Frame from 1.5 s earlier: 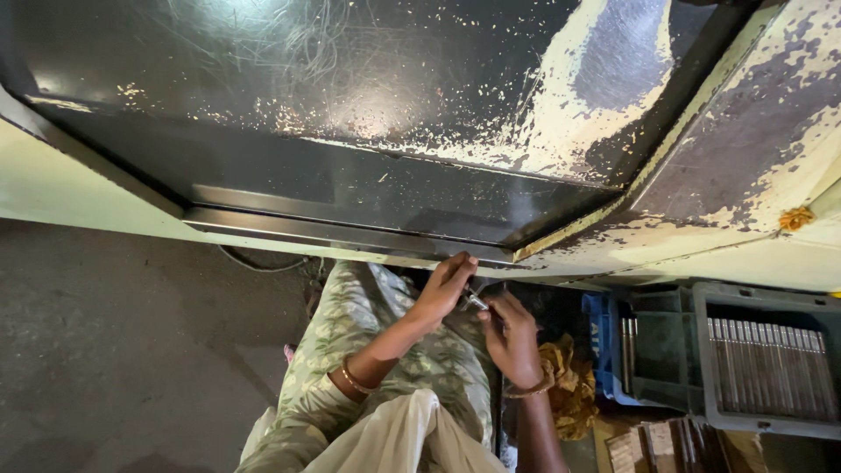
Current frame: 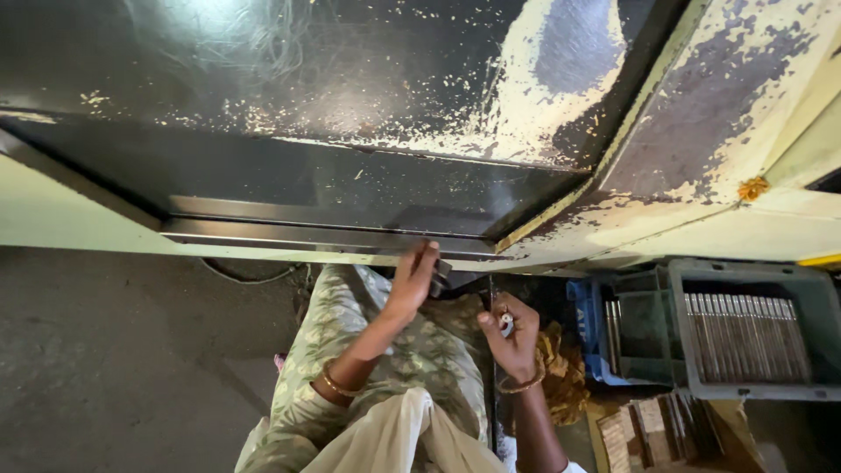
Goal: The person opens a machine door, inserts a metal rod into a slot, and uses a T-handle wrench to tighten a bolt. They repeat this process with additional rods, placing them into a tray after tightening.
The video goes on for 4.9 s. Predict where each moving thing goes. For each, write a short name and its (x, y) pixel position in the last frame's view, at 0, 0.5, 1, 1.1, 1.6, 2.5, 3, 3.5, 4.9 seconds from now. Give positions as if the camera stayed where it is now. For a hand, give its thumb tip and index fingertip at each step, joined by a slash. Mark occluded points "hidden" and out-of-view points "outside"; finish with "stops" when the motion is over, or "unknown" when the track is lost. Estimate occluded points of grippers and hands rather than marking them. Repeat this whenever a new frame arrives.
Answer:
shiny metal rod: (505, 322) (521, 334) (536, 335) (537, 335) (661, 278) (808, 320) (812, 330) stops
small dark metal gauge block: (439, 277) (438, 276) (434, 276) (433, 276) (425, 278) (437, 281) (449, 295) (477, 321) (511, 321)
crumpled orange rag: (562, 373) (562, 373) (562, 373) (562, 373) (562, 373) (562, 373) (567, 360) (545, 293) hidden
left hand: (434, 246)/(437, 260) (430, 242)/(429, 260) (431, 243)/(427, 263) (430, 244)/(428, 262) (425, 246)/(427, 261) (438, 255)/(437, 268) (450, 272)/(443, 284) (485, 301)/(476, 301) (511, 310)/(506, 303)
right hand: (481, 311)/(501, 325) (490, 324)/(517, 339) (503, 319)/(532, 334) (506, 318)/(532, 334) (639, 271)/(647, 263) (792, 319)/(810, 302) (537, 358)/(560, 334) (520, 287)/(530, 272) (556, 436)/(566, 425)

